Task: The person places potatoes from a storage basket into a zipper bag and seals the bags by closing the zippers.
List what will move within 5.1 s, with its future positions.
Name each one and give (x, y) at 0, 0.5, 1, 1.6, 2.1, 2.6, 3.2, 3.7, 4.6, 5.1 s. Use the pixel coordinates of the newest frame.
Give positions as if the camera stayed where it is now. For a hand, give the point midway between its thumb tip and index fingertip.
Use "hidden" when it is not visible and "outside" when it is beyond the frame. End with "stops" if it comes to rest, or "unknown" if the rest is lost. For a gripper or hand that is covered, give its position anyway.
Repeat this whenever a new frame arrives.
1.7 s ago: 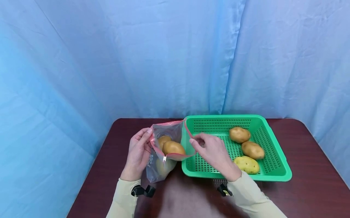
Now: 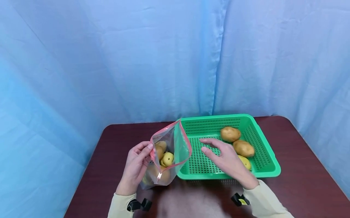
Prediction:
yellow potato: (242, 163) (242, 163) (242, 163) (242, 163) (242, 163) (238, 163) (237, 162) (236, 161) (238, 153) (238, 152)
right hand: (203, 144) (225, 147) (233, 153) (237, 156) (235, 157) (234, 159) (232, 161) (232, 159) (235, 151) (235, 149)

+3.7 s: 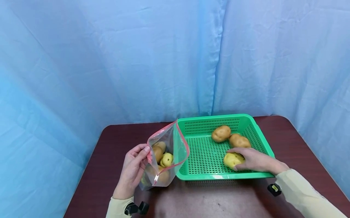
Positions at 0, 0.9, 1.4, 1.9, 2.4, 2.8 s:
yellow potato: (235, 161) (237, 154) (237, 152) (234, 151) (227, 153) (218, 152)
right hand: (231, 159) (234, 151) (235, 149) (233, 147) (227, 149) (219, 148)

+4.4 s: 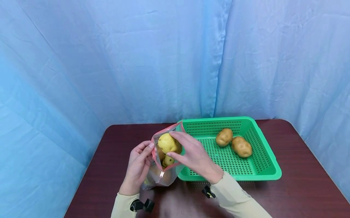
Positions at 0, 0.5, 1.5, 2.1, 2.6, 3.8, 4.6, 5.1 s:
large brown potato: (242, 147) (242, 147) (242, 147) (242, 147) (242, 147) (240, 145) (239, 156) (239, 158)
right hand: (171, 144) (169, 144) (189, 143) (205, 145) (224, 143) (235, 141) (234, 146) (235, 150)

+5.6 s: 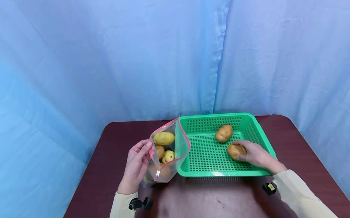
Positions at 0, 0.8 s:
large brown potato: (237, 152) (228, 145)
right hand: (235, 150) (228, 142)

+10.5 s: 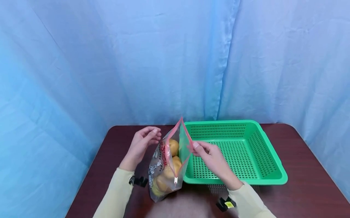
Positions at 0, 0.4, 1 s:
clear zipper bag with pink seal: (169, 164) (169, 164) (163, 159)
large brown potato: (175, 165) (175, 165) (170, 159)
dimpled brown potato: (172, 147) (172, 147) (162, 144)
left hand: (163, 130) (180, 121) (164, 119)
right hand: (193, 143) (195, 148) (192, 154)

